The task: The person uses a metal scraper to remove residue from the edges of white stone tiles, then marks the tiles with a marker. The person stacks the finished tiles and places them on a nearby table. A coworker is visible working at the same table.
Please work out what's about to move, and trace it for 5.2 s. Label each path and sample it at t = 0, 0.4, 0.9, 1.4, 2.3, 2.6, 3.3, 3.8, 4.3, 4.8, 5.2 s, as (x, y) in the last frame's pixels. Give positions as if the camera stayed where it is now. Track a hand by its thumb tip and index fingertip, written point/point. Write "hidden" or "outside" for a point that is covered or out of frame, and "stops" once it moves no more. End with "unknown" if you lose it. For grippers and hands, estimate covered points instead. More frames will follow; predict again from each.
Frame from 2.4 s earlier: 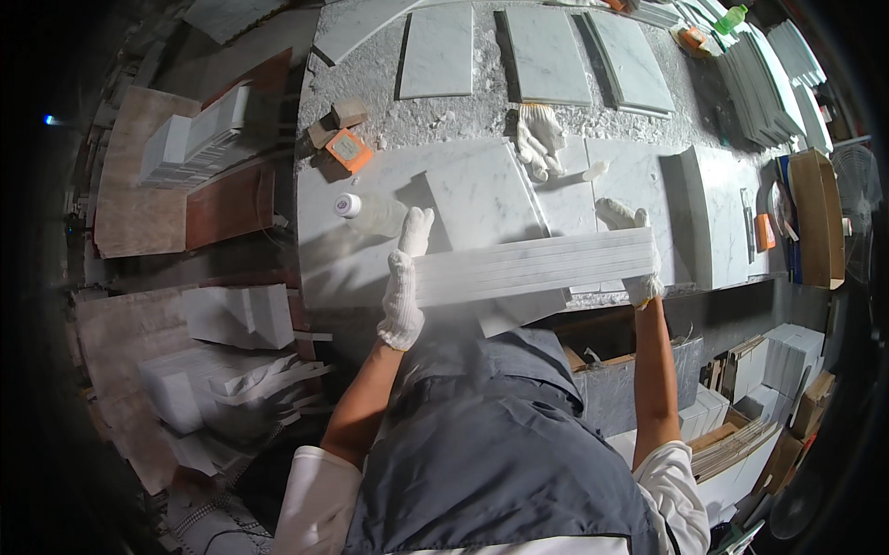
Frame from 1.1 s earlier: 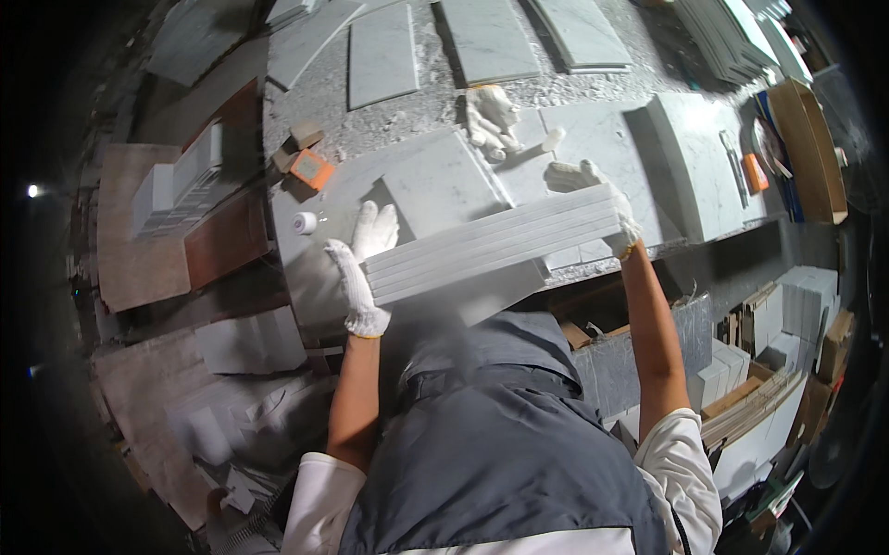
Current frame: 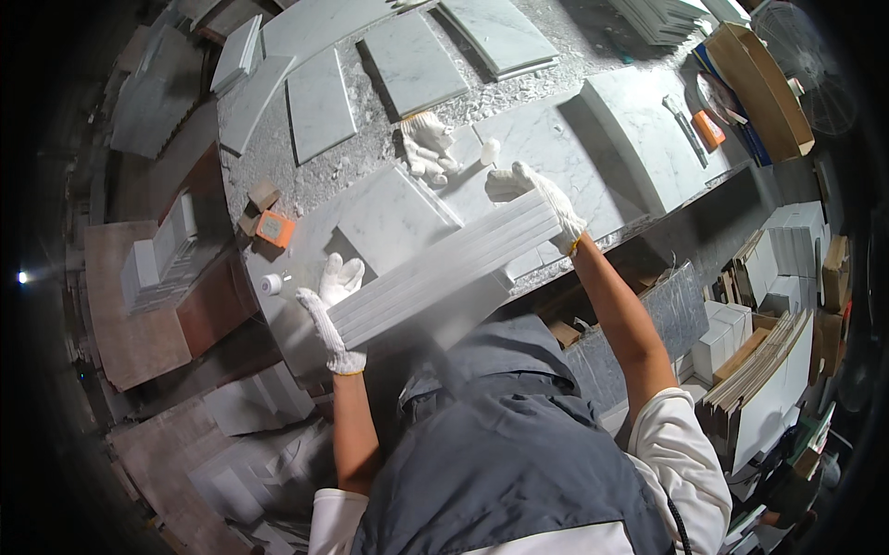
stack of white marble tiles: (442, 273) (442, 269) (432, 262) (438, 252) (525, 225) (591, 180) (654, 124) (652, 120) (669, 118) stops
left hand: (296, 294)/(335, 257) (296, 322)/(325, 282) (315, 306)/(330, 273) (363, 233)/(383, 215) (444, 135)/(461, 138) (469, 109)/(487, 115) (577, 31)/(588, 69) (603, 41)/(565, 69) (649, 114)/(647, 80) (643, 98)/(636, 72) (702, 249)/(700, 230)
right hand: (517, 162)/(491, 180) (529, 187)/(498, 196) (511, 185)/(488, 190) (515, 172)/(490, 182) (567, 177)/(543, 197) (643, 161)/(623, 172) (675, 198)/(659, 194) (677, 195)/(667, 208) (729, 217)/(703, 209) (731, 249)/(713, 238) (749, 225)/(740, 225)

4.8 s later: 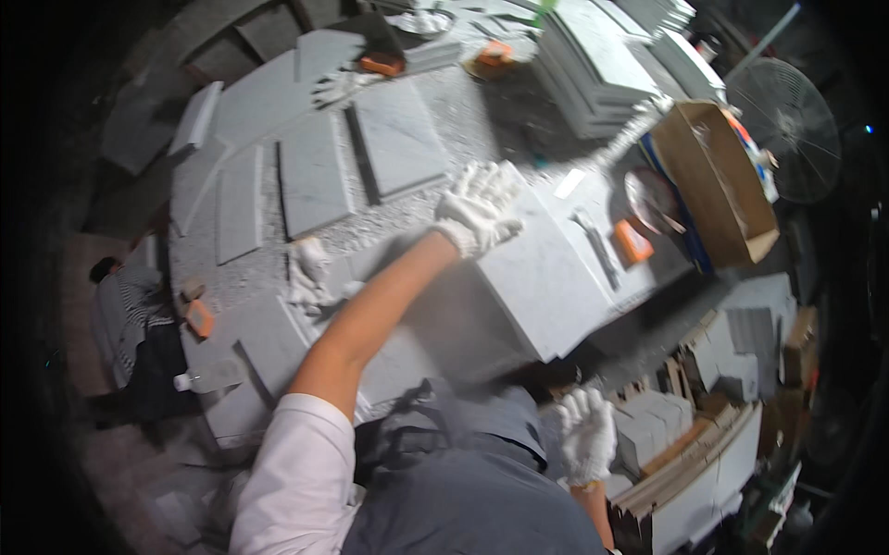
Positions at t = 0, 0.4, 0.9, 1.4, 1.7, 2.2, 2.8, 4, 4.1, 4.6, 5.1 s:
stack of white marble tiles: (535, 271) (535, 271) (521, 256) (514, 262) (516, 264) (508, 264) stops
small white squeeze bottle: (350, 290) (350, 290) (350, 290) (350, 290) (350, 290) (350, 290) (350, 290) (428, 261) (431, 262) (425, 261) (342, 298)
left hand: (527, 228)/(528, 192) (561, 406)/(570, 382) (484, 294)/(457, 284) (481, 282)/(473, 276) (486, 266)/(466, 264) (388, 294)/(377, 295) (333, 299)/(322, 300) (433, 262)/(413, 260) (435, 263)/(415, 261) (432, 263)/(408, 260) (354, 294)/(341, 296)
right hand: (613, 397)/(592, 384) (638, 376)/(624, 377) (606, 285)/(597, 277) (578, 285)/(571, 274) (580, 290)/(575, 277) (609, 280)/(609, 272) (680, 236)/(693, 228) (653, 210)/(653, 206) (652, 209)/(652, 206) (654, 213)/(652, 211) (665, 219)/(660, 214)

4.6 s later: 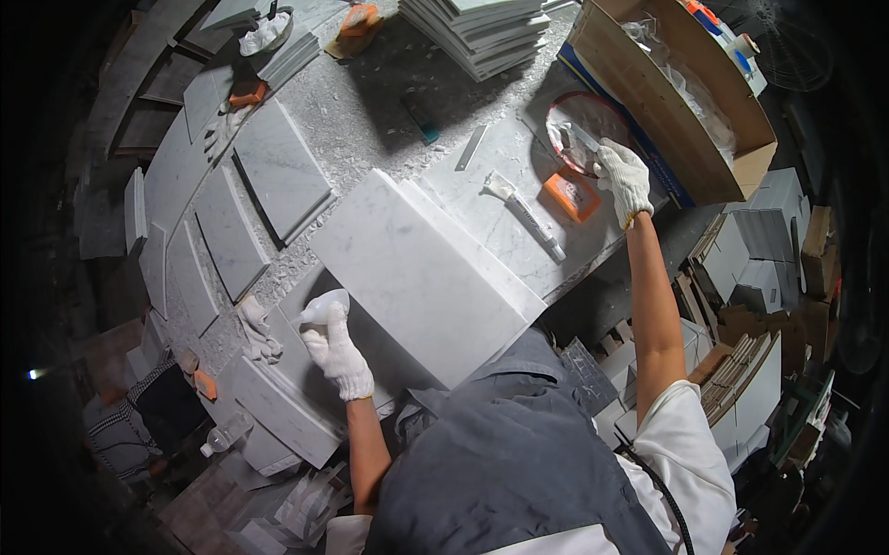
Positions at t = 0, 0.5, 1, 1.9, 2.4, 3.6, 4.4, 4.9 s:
small white squeeze bottle: (324, 308) (286, 347) (297, 351) stops
flat metal scraper blade: (586, 140) (594, 160) (401, 244) (396, 261) hidden (442, 275) (424, 295) (425, 286)
flat metal scraper blade: hidden hidden hidden hidden (347, 302) (423, 303) (426, 300) (426, 307)
left hand: (331, 307)/(317, 305) (297, 337)/(289, 340) (308, 342)/(296, 348) (350, 357)/(324, 350) (377, 305)/(385, 305) (425, 334)/(429, 317) stops
right hand: (601, 148)/(600, 142) (607, 165)/(603, 155) (432, 245)/(429, 236) (416, 261)/(411, 250) (481, 271)/(475, 244) (463, 285)/(468, 271) (446, 306)/(435, 286) (444, 301)/(433, 281)

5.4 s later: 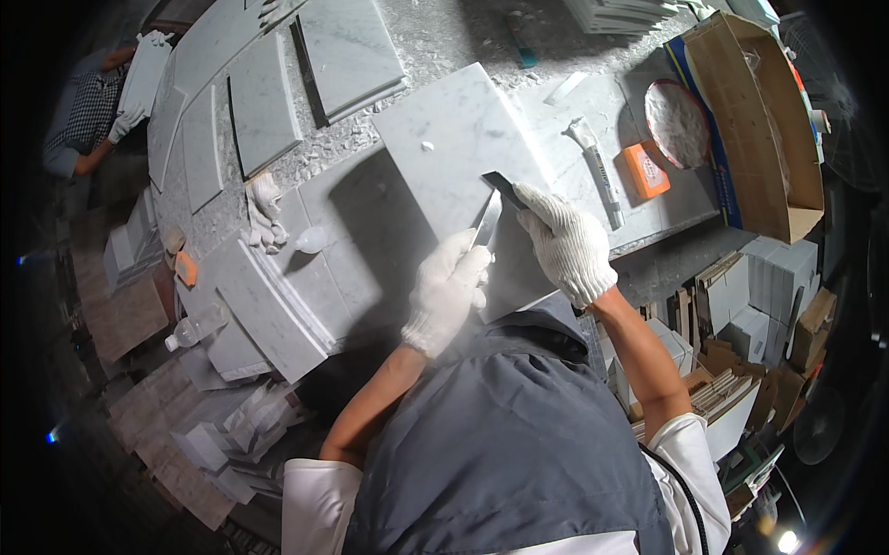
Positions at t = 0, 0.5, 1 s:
flat metal scraper blade: (504, 189) (502, 190) (494, 204)

